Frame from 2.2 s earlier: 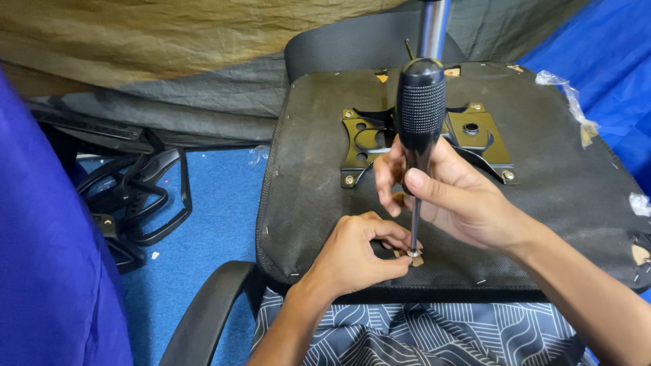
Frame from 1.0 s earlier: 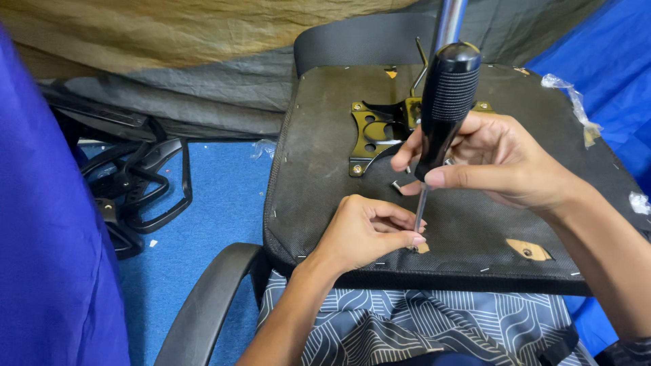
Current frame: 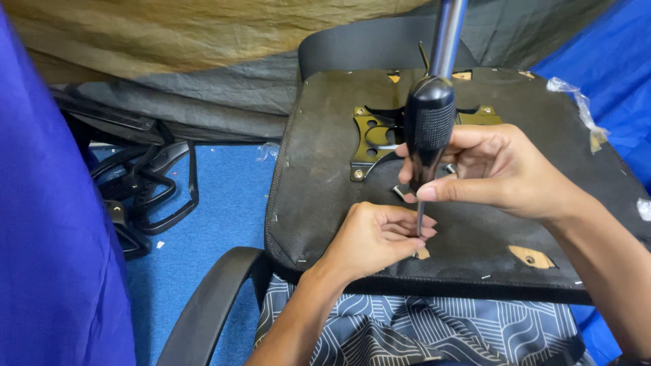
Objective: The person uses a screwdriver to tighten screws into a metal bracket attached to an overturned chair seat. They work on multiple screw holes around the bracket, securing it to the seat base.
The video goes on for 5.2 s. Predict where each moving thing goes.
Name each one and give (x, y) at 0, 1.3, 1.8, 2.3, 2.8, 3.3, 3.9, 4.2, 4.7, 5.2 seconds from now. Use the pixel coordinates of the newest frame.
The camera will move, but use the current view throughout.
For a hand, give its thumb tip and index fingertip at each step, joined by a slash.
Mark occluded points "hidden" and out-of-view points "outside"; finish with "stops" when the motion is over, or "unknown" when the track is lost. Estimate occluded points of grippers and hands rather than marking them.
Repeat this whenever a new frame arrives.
black-handled screwdriver: (426, 153) (443, 144) (451, 141) (446, 143) (450, 147) (456, 148) (454, 139) (453, 142) (450, 142) (453, 147)
small silver screw: (418, 241) (420, 250) (414, 253) (412, 248) (416, 254) stops
left hand: (421, 247)/(430, 223) (430, 253)/(432, 222) (421, 259)/(433, 231) (421, 255)/(435, 231) (422, 262)/(442, 230) (425, 264)/(441, 239) (424, 259)/(442, 231) (426, 263)/(433, 239) (424, 261)/(431, 243) (419, 256)/(436, 238)
right hand: (428, 196)/(405, 156) (441, 187)/(418, 154) (451, 183)/(425, 141) (438, 177)/(421, 153) (444, 183)/(419, 155) (446, 193)/(428, 161) (449, 178)/(420, 148) (448, 183)/(421, 148) (441, 186)/(417, 150) (443, 199)/(423, 160)

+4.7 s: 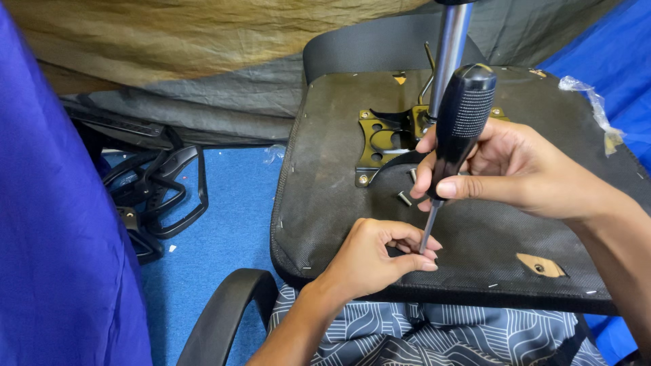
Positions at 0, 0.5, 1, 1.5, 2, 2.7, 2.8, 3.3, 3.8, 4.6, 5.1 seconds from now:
black-handled screwdriver: (456, 145) (458, 150) (446, 148) (421, 166) (425, 170) (437, 168) (436, 165) (452, 169) (468, 173) (481, 170) (464, 156)
left hand: (431, 265)/(437, 247) (425, 260)/(443, 241) (431, 268)/(422, 244) (425, 264)/(428, 236) (427, 264)/(425, 236) (431, 256)/(429, 244) (430, 256)/(430, 243) (458, 249)/(458, 234) (439, 241)/(435, 222) (448, 230)/(446, 196) (429, 190)/(459, 192)
right hand: (447, 191)/(421, 154) (448, 204)/(427, 163) (429, 194)/(417, 176) (425, 213)/(404, 181) (436, 216)/(411, 175) (436, 223)/(416, 185) (443, 217)/(417, 179) (450, 223)/(424, 188) (455, 231)/(436, 189) (473, 223)/(457, 163) (468, 189)/(431, 135)

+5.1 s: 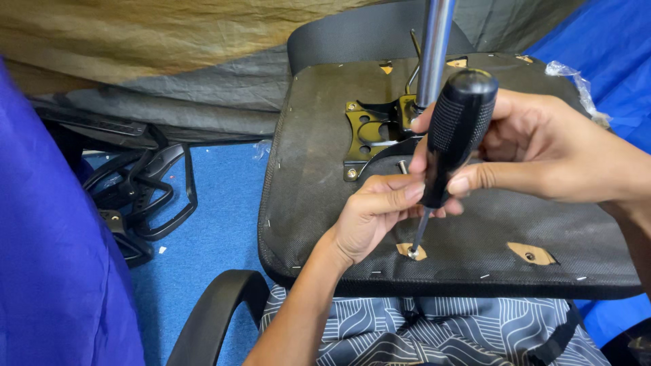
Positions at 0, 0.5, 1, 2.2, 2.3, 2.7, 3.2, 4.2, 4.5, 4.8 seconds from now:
black-handled screwdriver: (450, 150) (448, 161) (459, 155) (463, 165) (461, 162) (457, 162) (456, 165) (447, 163) (444, 163) (442, 175)
left hand: (415, 186)/(446, 186) (427, 210)/(444, 193) (437, 230)/(444, 174) (419, 200)/(437, 188) (419, 195)/(437, 187) (430, 218)/(433, 192) (427, 221)/(441, 185) (420, 216)/(434, 190) (410, 199)/(433, 192) (418, 225)/(431, 204)
right hand: (453, 184)/(415, 130) (477, 192)/(429, 122) (465, 207)/(436, 151) (465, 217)/(418, 163) (465, 211)/(411, 156) (459, 220)/(428, 167) (460, 218)/(431, 159) (456, 211)/(422, 150) (467, 197)/(420, 137) (452, 218)/(415, 163)

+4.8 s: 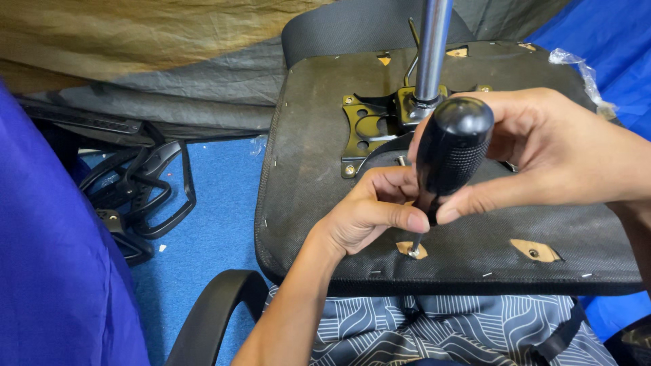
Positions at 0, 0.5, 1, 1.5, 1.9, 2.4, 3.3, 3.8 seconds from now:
black-handled screwdriver: (442, 171) (455, 151) (467, 157) (454, 157) (444, 160) (444, 163) (457, 156) (457, 165)
left hand: (418, 222)/(431, 200) (438, 215)/(442, 186) (426, 203)/(447, 178) (424, 195)/(438, 183) (426, 211)/(441, 187) (421, 209)/(438, 189) (422, 200)/(443, 179) (424, 204)/(437, 192)
right hand: (452, 215)/(414, 159) (466, 199)/(432, 154) (479, 196)/(435, 141) (472, 195)/(426, 138) (457, 209)/(426, 152) (450, 213)/(417, 159) (467, 194)/(422, 143) (471, 206)/(428, 162)

